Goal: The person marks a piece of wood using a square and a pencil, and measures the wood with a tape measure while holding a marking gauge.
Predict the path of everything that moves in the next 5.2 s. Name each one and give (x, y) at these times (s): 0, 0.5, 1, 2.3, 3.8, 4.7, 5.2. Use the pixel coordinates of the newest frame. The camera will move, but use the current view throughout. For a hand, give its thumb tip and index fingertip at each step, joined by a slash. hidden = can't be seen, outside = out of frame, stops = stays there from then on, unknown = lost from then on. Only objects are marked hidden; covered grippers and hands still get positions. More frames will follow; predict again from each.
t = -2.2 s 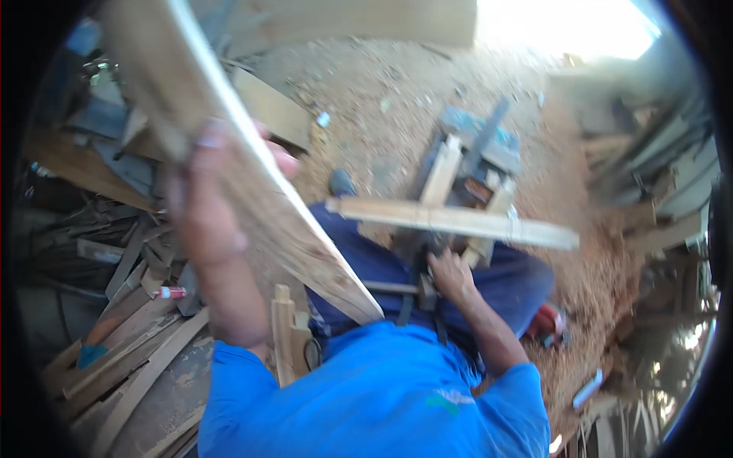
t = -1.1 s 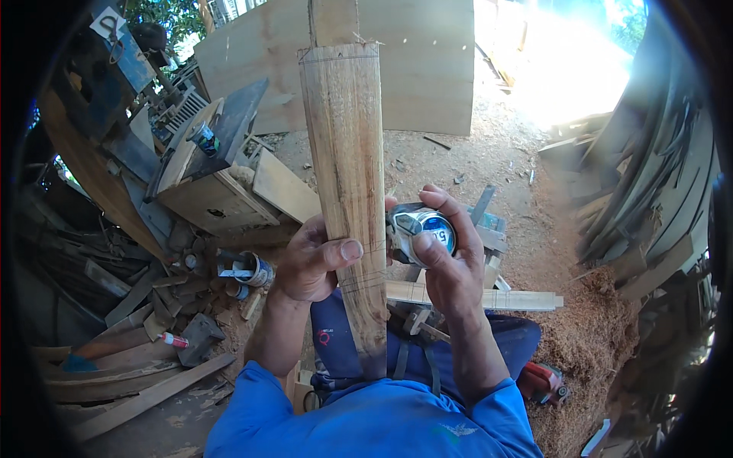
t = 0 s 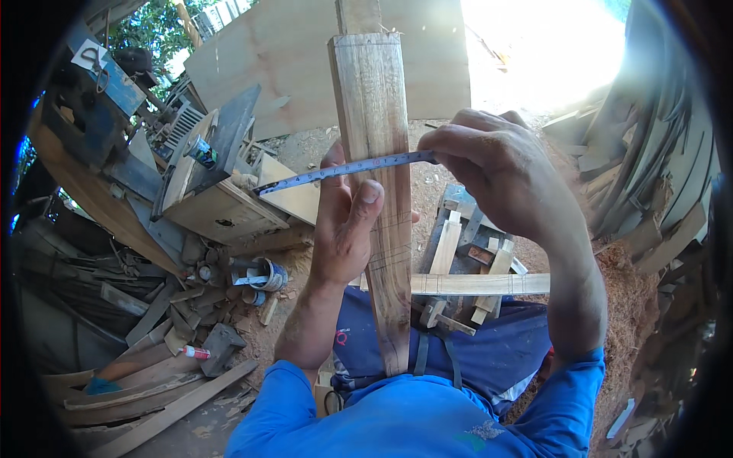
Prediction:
curved wooden plank with pencil marks: (384, 200) (377, 206) (383, 203) (376, 205) (383, 205) (337, 243) (308, 261)
silver and blue tape measure: (412, 157) (405, 170) (409, 169) (416, 177) (421, 175) (474, 270) hidden
left hand: (374, 175)/(364, 133) (349, 175)/(362, 156) (344, 171)/(368, 165) (340, 175)/(374, 175) (353, 173)/(372, 169) (316, 157)/(325, 160) (262, 174)/(288, 173)
right hand: (444, 158)/(431, 146) (439, 174)/(416, 157) (438, 172)/(417, 156) (444, 179)/(410, 163) (453, 177)/(412, 160) (459, 285)/(461, 280) (457, 358)/(447, 343)

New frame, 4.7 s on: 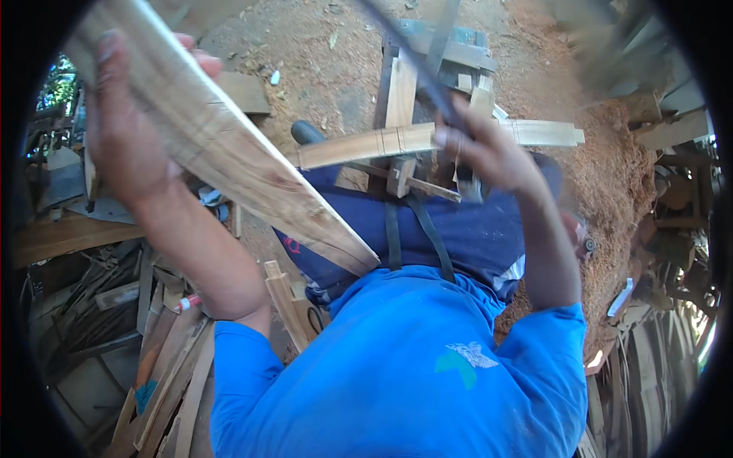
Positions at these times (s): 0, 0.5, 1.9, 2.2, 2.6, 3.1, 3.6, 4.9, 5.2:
curved wooden plank with pencil marks: (206, 135) (186, 180) (182, 82) (188, 94) (172, 115) (172, 133) (168, 140) (187, 143) (178, 142)
silver and blue tape measure: (452, 117) hidden (438, 199) stops
wooden marking gauge: (400, 177) (400, 177) (446, 125) (421, 117) (421, 157) (420, 172) (418, 193) (428, 183) (425, 179)
left hand: (108, 43)/(153, 33) (69, 119)/(112, 84) (73, 183)/outside (79, 124)/outside (66, 158)/(203, 9) (64, 169)/(176, 34) (72, 166)/(139, 47) (78, 152)/(140, 45) (73, 165)/(152, 45)
right hand: (432, 142)/(433, 133) (445, 234)/(429, 215) (487, 170)/(464, 35) (436, 132)/(435, 94) (429, 173)/(430, 152) (420, 188)/(428, 172) (431, 200)/(425, 189) (423, 190)/(427, 180) (426, 188)/(432, 174)

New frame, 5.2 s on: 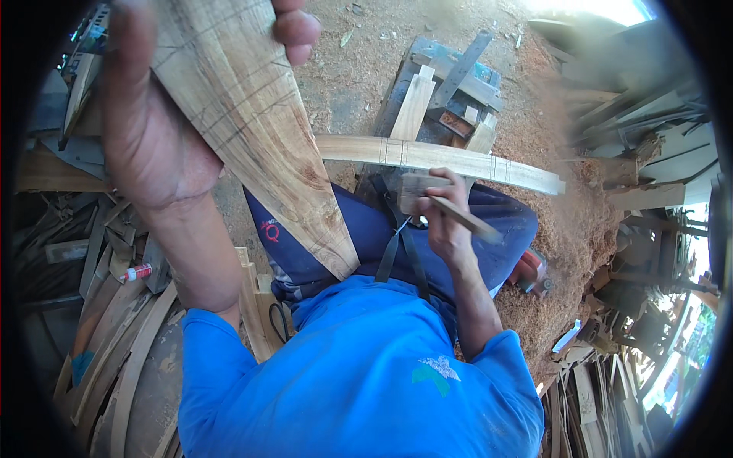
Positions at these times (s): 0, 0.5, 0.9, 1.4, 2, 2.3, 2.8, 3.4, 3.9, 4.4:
curved wooden plank with pencil marks: (229, 74) (243, 5) (289, 8) (256, 13) (280, 13) (286, 9) (331, 9) (317, 26) (297, 34) (300, 46)
wooden marking gauge: (421, 195) (427, 231) (402, 286) (406, 293) (458, 63) (407, 68) (441, 81) (544, 169) (428, 238) (453, 163)
left hand: (92, 47)/outside (171, 1)/outside (294, 27)/outside (246, 24)/outside (178, 40)/(306, 1) (193, 60)/(295, 7) (245, 64)/(332, 43) (235, 60)/(315, 48) (204, 55)/(337, 39) (202, 65)/(323, 53)
right hand: (418, 204)/(427, 191) (437, 224)/(432, 201) (398, 285)/(407, 254) (395, 307)/(426, 259) (410, 118)/(472, 61) (347, 155)/(462, 19) (378, 170)/(467, 20) (498, 239)/(539, 112) (382, 290)/(451, 198) (403, 242)/(475, 124)

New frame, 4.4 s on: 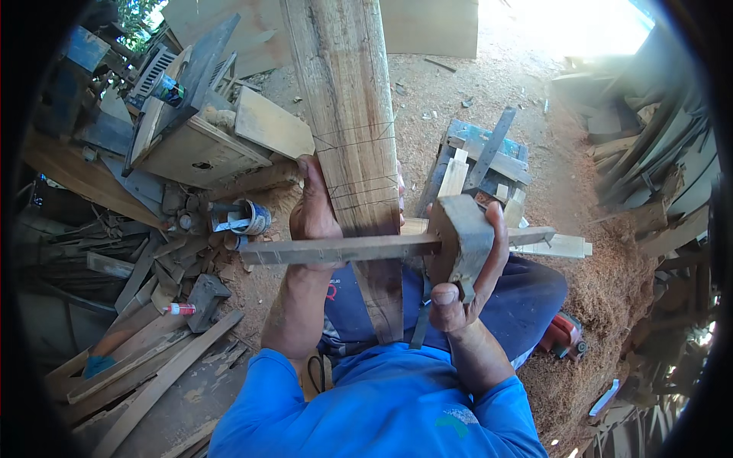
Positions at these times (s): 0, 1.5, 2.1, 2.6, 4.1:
curved wooden plank with pencil marks: (355, 149) (349, 149) (508, 145) (487, 148) (417, 154)
silver and blue tape measure: hidden (439, 250) (527, 264) (530, 224) (466, 141)
wooden marking gauge: (460, 243) (455, 294) stops
left hand: (282, 157)/(372, 153) (357, 199)/(387, 169) (493, 248)/(510, 191) (482, 226)/(488, 140) (391, 125)/(408, 105)
right hand: (429, 301)/(488, 208) (432, 280)/(433, 263) (502, 283)/(536, 230) (515, 228)/(529, 176) (485, 149)/(464, 132)

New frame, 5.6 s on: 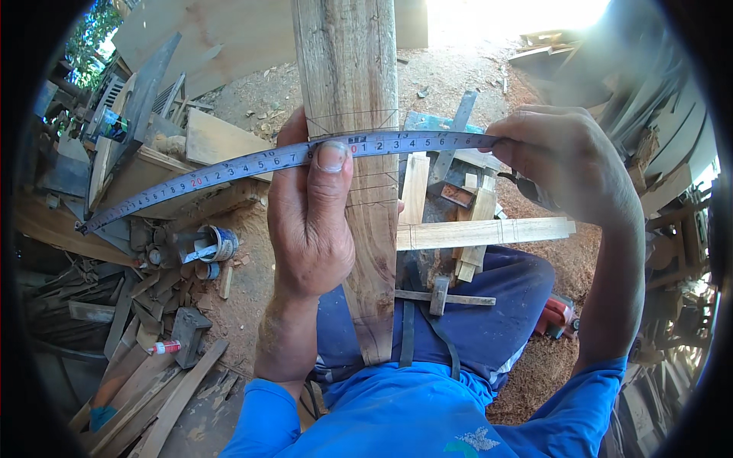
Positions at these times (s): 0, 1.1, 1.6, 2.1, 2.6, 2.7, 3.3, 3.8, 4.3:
left hand: (304, 145)/(342, 131) (308, 146)/(353, 136) (306, 144)/(358, 133) (307, 142)/(356, 131) (306, 142)/(359, 131) (304, 142)/(359, 130) (303, 142)/(351, 126) (300, 143)/(355, 132) (301, 144)/(359, 132)

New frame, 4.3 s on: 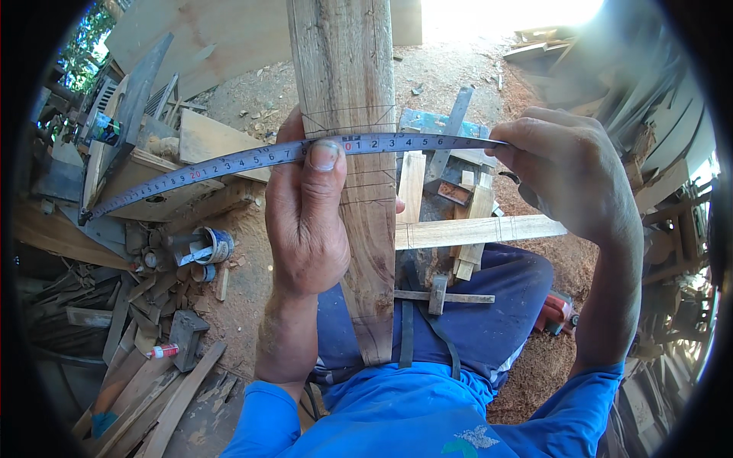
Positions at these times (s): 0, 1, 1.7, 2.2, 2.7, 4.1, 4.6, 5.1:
curved wooden plank with pencil marks: (361, 164) (282, 161) (224, 190) (330, 220) (269, 112) (377, 132) (365, 106) (377, 108)
silver and blue tape measure: (462, 142) (444, 361) (421, 331) (402, 306) stops
wooden marking gauge: (438, 295) (438, 295) (438, 295) (438, 295) (441, 287) (496, 111) (479, 127) (502, 155)
left hand: (294, 143)/(354, 129) (226, 158)/(291, 128) (144, 91)/(216, 65) (288, 176)/(345, 175) (191, 60)/(308, 79) (300, 122)/(381, 113) (292, 143)/(388, 136) (303, 147)/(387, 135)
right hand: (504, 153)/(499, 135) (432, 358)/(435, 347) (378, 312)/(382, 284) (432, 309)/(445, 275) (426, 304)/(440, 268) (477, 127)/(505, 94) (457, 166)/(484, 104) (469, 201)/(497, 90)

